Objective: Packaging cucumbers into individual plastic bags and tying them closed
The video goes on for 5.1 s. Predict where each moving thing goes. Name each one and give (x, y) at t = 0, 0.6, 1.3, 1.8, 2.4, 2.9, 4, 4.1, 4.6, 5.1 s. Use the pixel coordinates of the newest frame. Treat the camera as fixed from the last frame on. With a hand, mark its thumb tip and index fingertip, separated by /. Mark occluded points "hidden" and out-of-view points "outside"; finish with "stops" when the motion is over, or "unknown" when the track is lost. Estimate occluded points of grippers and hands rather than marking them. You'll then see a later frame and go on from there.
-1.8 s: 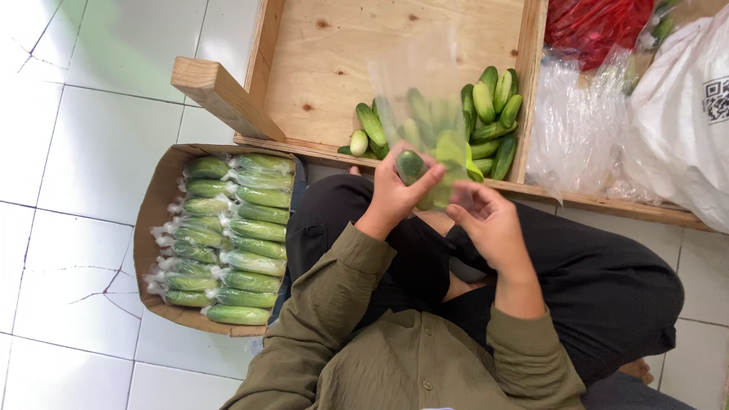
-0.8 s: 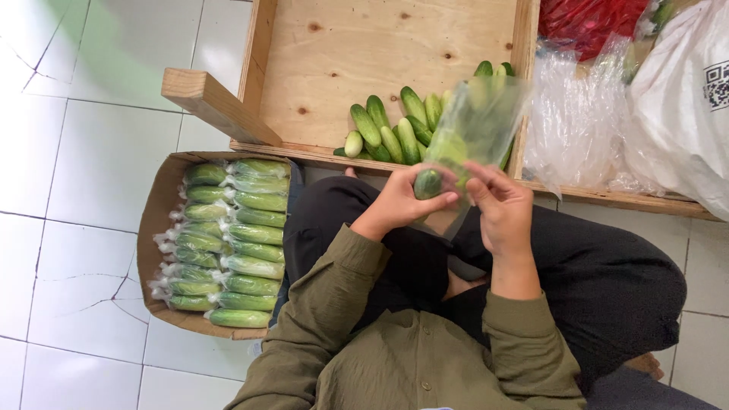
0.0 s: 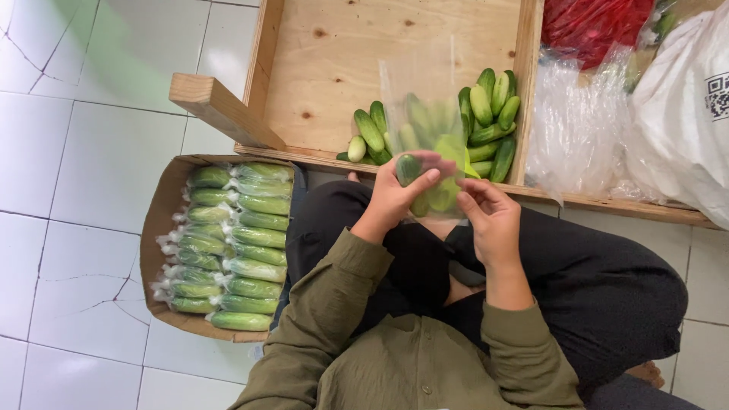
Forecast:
cucumber in clear plastic bag: (415, 182) (421, 182) (415, 180) (417, 186) (438, 215) (445, 218) (460, 236) (467, 240) (476, 254) (551, 277)
left hand: (439, 172)/(438, 155) (423, 162)/(434, 150) (389, 147)/(430, 156) (416, 163)/(431, 151) (449, 188)/(472, 191) (458, 198)/(473, 211) (472, 253)/(471, 239) (473, 261)/(469, 244) (459, 256)/(465, 248) (531, 281)/(519, 264)
right hand: (455, 193)/(461, 180) (463, 186)/(466, 180) (413, 202)/(417, 192) (432, 202)/(426, 193) (457, 180)/(464, 167) (480, 174)/(480, 164) (514, 234)/(519, 231) (524, 238)/(531, 242) (520, 264)/(525, 257) (472, 234)/(474, 222)

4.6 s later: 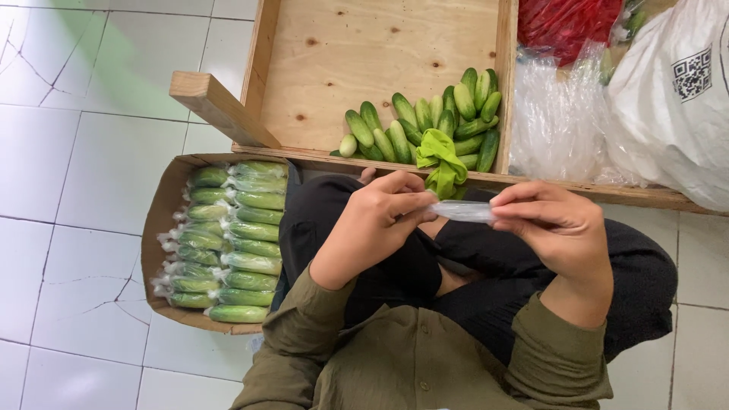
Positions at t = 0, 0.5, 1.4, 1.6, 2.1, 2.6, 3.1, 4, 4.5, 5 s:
cucumber in clear plastic bag: (450, 212) (517, 227) (426, 173) (431, 168) (432, 200) (434, 197) (426, 189) (417, 206) (435, 213) (415, 191)
left hand: (432, 211)/(438, 204) (492, 219)/(481, 206) (418, 164)/(412, 161) (414, 163)/(409, 161) (428, 173)/(426, 169) (433, 181)/(425, 171) (433, 177)/(429, 172) (427, 172)/(423, 169) (433, 183)/(431, 175) (422, 170)/(422, 164)
right hand: (492, 222)/(495, 213) (450, 202)/(452, 191) (416, 180)/(412, 176) (426, 178)/(419, 178) (433, 170)/(433, 172) (428, 181)/(433, 171) (434, 176)/(443, 159) (425, 186)/(434, 181) (440, 177)/(444, 179) (430, 174)/(422, 170)

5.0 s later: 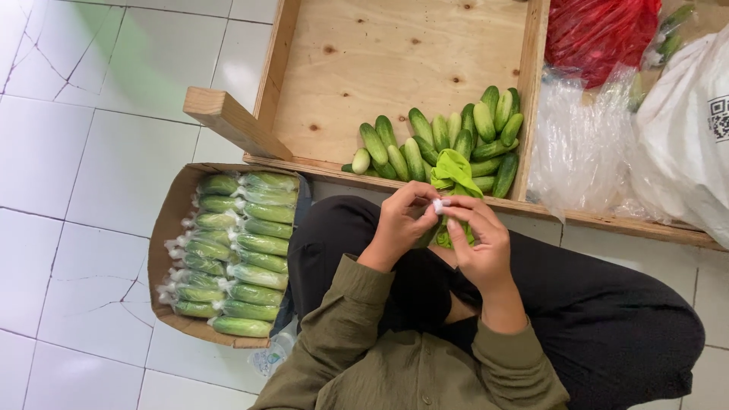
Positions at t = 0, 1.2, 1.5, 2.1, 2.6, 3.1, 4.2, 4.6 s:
cucumber in clear plastic bag: (431, 228) (410, 238) (414, 213) (394, 206) (395, 207) (390, 209) (216, 216) (208, 215)
left hand: (438, 204)/(439, 198) (393, 185)/(418, 180) (397, 179)/(413, 190) (381, 173)/(397, 195) (380, 174)/(396, 195) (371, 175)/(388, 198) (229, 225)/(209, 221) (226, 232)/(212, 228)
right hand: (448, 215)/(440, 210) (450, 209)/(431, 200) (422, 218)/(419, 228) (398, 216)/(400, 198) (399, 218)/(399, 198) (392, 216)/(394, 198) (229, 239)/(226, 211) (220, 229)/(213, 212)

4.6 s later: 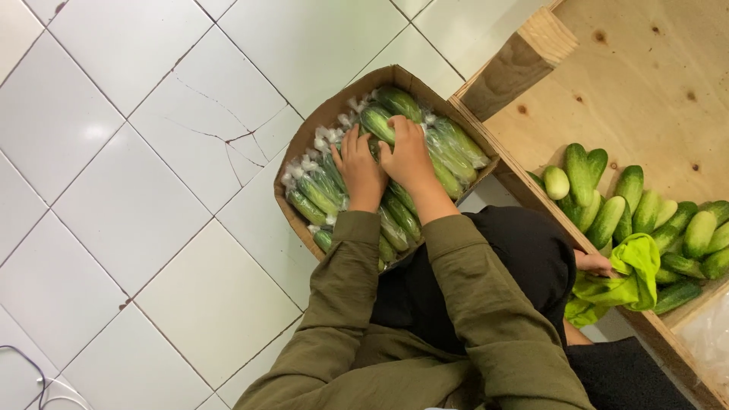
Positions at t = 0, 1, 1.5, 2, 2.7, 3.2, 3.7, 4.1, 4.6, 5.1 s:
lime green cloth: (624, 277) (624, 277) (629, 279) (624, 274) (726, 329) (706, 333) (673, 339) (658, 344) (639, 312) (631, 311)
pale-tipped green cucumber: hidden hidden hidden hidden (708, 260) (712, 308) (692, 325) (686, 331) (681, 290) (678, 289)
left hand: (378, 150)/(370, 137) (379, 159)/(378, 142) (569, 209)/(588, 203) (615, 226)/(611, 215) (715, 277)/(715, 248) (688, 292)/(696, 291) (698, 317)/(725, 322) (728, 339)/outside (695, 261)/(712, 269) (713, 267)/(711, 270)
right hand: (381, 145)/(389, 124) (594, 194)/(598, 182) (623, 300)/(656, 295) (607, 296)/(625, 286) outside (716, 344)/outside outside/(722, 328) (710, 337)/(692, 329) (675, 316)/(659, 305) (678, 321)/(657, 299)

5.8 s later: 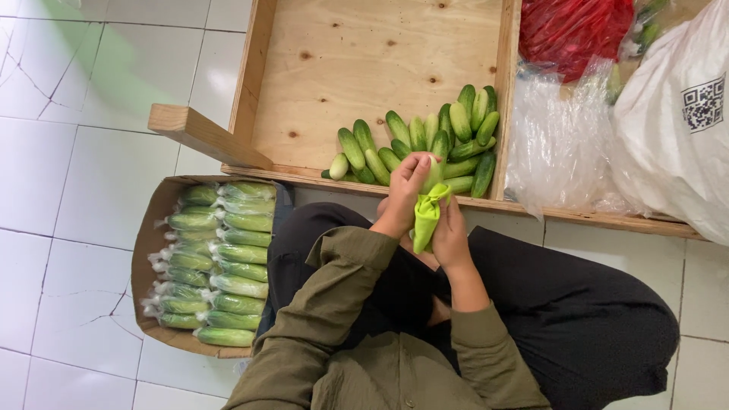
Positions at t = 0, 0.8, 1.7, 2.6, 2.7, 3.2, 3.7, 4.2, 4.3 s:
lime green cloth: (427, 214) (454, 220) (453, 220) (457, 221) (454, 220) (417, 220) (460, 221) (422, 228) (431, 226)
pale-tipped green cucumber: (431, 182) (454, 198) (453, 198) (457, 201) (455, 200) (427, 178) (457, 205) (434, 182) (444, 186)
left hand: (425, 154)/(437, 156) (461, 182)/(464, 180) (462, 181)/(462, 174) (468, 188)/(470, 183) (463, 184)/(466, 177) (417, 152)/(428, 143) (466, 192)/(478, 178) (431, 156)/(434, 142) (441, 163)/(449, 155)
right hand: (448, 200)/(438, 182) (483, 193)/(465, 190) (481, 194)/(462, 190) (491, 195)/(472, 194) (485, 194)/(467, 191) (439, 204)/(432, 203) (495, 195)/(476, 195) (448, 204)/(432, 205) (462, 201)/(443, 200)

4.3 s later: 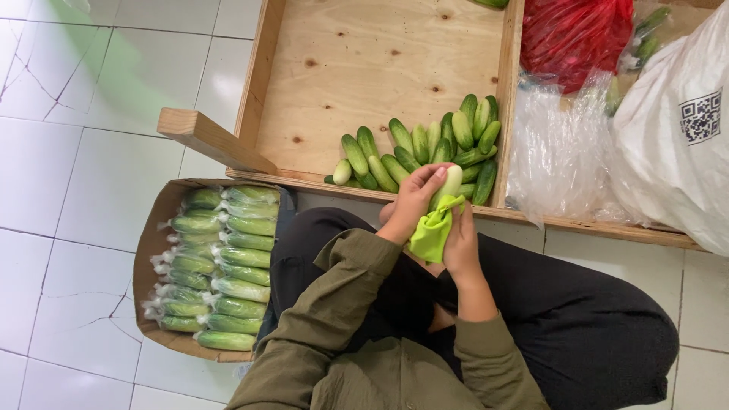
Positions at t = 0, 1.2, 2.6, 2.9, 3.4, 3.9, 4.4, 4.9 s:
lime green cloth: (433, 230) (451, 226) (418, 233) (447, 227) (425, 229) (444, 228) (426, 217) (464, 188)
pale-tipped green cucumber: (447, 191) (459, 203) (431, 191) (454, 202) (434, 192) (448, 204) (400, 180) (455, 226)
left hand: (444, 168)/(451, 160) (458, 178)/(469, 184) (427, 164)/(437, 157) (453, 179)/(469, 178) (441, 172)/(437, 163) (459, 186)/(461, 175) (380, 147)/(383, 144) (458, 188)/(452, 185)
right hand: (464, 206)/(445, 205) (490, 204)/(468, 199) (446, 209)/(430, 203) (484, 201)/(462, 195) (448, 207)/(434, 197) (471, 201)/(453, 191) (444, 196)/(443, 189) (468, 211)/(456, 203)

